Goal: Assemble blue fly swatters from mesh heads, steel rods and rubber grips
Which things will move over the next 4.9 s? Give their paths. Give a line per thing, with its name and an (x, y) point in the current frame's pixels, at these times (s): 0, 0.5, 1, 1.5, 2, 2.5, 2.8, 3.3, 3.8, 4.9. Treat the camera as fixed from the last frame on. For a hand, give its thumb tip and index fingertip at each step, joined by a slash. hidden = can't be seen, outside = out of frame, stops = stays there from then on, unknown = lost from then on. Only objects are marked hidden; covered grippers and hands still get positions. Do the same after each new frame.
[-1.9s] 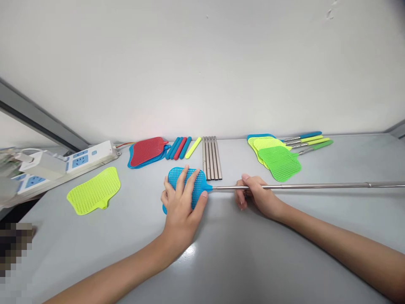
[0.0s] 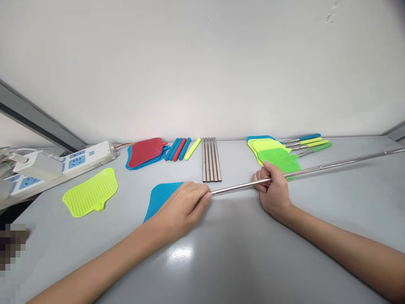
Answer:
blue fly swatter with telescopic steel rod: (291, 175) (288, 177) (296, 195) (285, 181) (280, 175) (274, 174) (276, 173) (277, 174) (284, 182) (284, 176)
left hand: (211, 197)/(206, 210) (217, 212)/(207, 225) (223, 218)/(208, 238) (216, 207)/(207, 219) (215, 203)/(206, 214) (215, 202)/(206, 213) (214, 203)/(205, 213) (212, 205)/(205, 215) (212, 208)/(206, 219) (216, 205)/(210, 215)
right hand: (263, 163)/(273, 186) (263, 167)/(271, 189) (263, 179)/(272, 204) (245, 175)/(255, 196) (257, 164)/(267, 186) (259, 159)/(269, 179) (256, 161)/(265, 181) (255, 162)/(264, 186) (249, 172)/(259, 195) (243, 174)/(249, 203)

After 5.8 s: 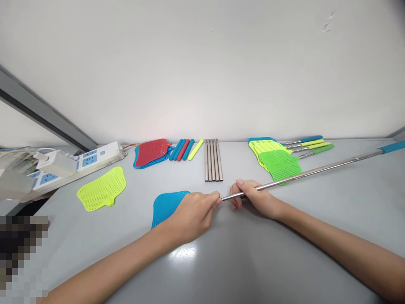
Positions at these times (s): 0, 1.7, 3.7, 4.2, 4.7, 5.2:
blue fly swatter with telescopic steel rod: (285, 181) (284, 190) (282, 192) (282, 191) (281, 189) (282, 186)

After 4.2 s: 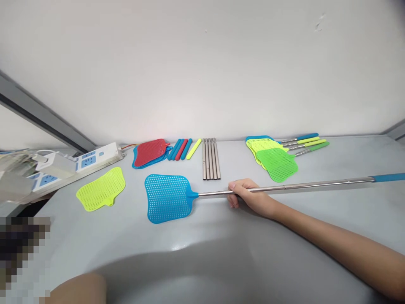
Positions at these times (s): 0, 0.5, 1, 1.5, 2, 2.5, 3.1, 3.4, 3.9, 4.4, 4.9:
blue fly swatter with telescopic steel rod: (277, 188) (275, 186) (276, 183) (279, 188) (286, 193) (283, 183) (274, 173) (275, 174) (275, 173) (277, 173) (274, 176)
right hand: (228, 184)/(237, 206) (230, 180)/(239, 202) (231, 176)/(239, 200) (231, 182)/(238, 209) (231, 188)/(235, 215) (229, 181)/(236, 207) (249, 167)/(256, 189) (247, 168)/(254, 190) (247, 167)/(253, 190) (250, 167)/(254, 190) (250, 168)/(251, 196)

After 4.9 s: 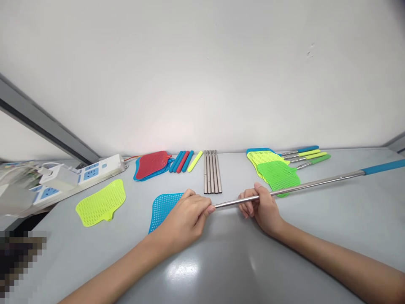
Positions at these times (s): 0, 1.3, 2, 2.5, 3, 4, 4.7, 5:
blue fly swatter with telescopic steel rod: (277, 193) (281, 200) (275, 188) (277, 193) (279, 195) (279, 199) (282, 198) (281, 193)
left hand: (214, 209)/(202, 221) (220, 211)/(207, 227) (221, 206)/(212, 218) (213, 206)/(203, 216) (211, 205)/(202, 216) (212, 209)/(203, 220) (217, 212)/(211, 225) (219, 211)/(213, 221)
right hand: (253, 183)/(255, 213) (249, 190)/(242, 224) (244, 184)/(246, 211) (245, 188)/(251, 210) (245, 190)/(251, 213) (246, 190)/(248, 219) (245, 191)/(243, 225) (244, 187)/(242, 219)

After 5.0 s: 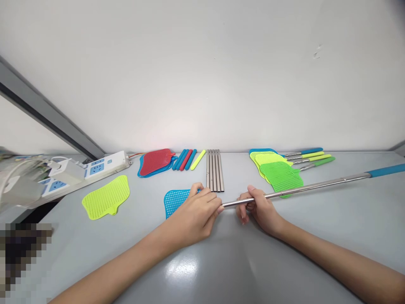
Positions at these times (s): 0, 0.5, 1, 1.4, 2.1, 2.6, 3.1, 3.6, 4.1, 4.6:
blue fly swatter with telescopic steel rod: (283, 193) (286, 196) (286, 196) (286, 196) (279, 188) (280, 190) (280, 193) (277, 194) stops
left hand: (221, 208)/(215, 218) (221, 206)/(221, 209) (221, 203)/(217, 208) (219, 203)/(216, 209) (213, 198)/(209, 206) (217, 200)/(212, 204) (202, 207)/(224, 196) (217, 204)/(222, 199) (216, 204)/(218, 202) (216, 204)/(219, 203)
right hand: (246, 186)/(243, 218) (242, 188)/(241, 216) (242, 187)/(246, 213) (241, 188)/(246, 213) (257, 180)/(264, 203) (253, 182)/(259, 206) (247, 185)/(253, 209) (244, 186)/(250, 210) stops

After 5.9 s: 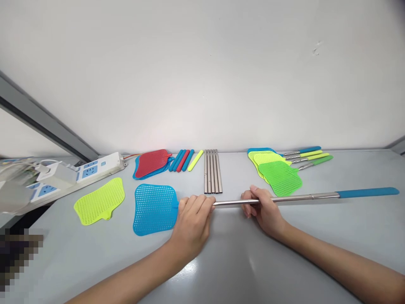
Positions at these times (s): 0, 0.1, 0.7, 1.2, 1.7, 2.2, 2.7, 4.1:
blue fly swatter with telescopic steel rod: (266, 200) (266, 202) (264, 209) (269, 215) (274, 218) (266, 208) (250, 198) (254, 212)
left hand: (210, 208)/(216, 204) (209, 208)/(216, 206) (207, 219)/(212, 223) (211, 221)/(215, 227) (215, 223)/(220, 228) (219, 212)/(220, 216) (209, 203)/(210, 206) (208, 215)/(209, 223)
right hand: (249, 187)/(250, 214) (249, 189)/(249, 218) (246, 198)/(249, 230) (244, 203)/(247, 233) (242, 205)/(242, 236) (240, 197)/(250, 228) (261, 183)/(270, 205) (253, 198)/(251, 227)

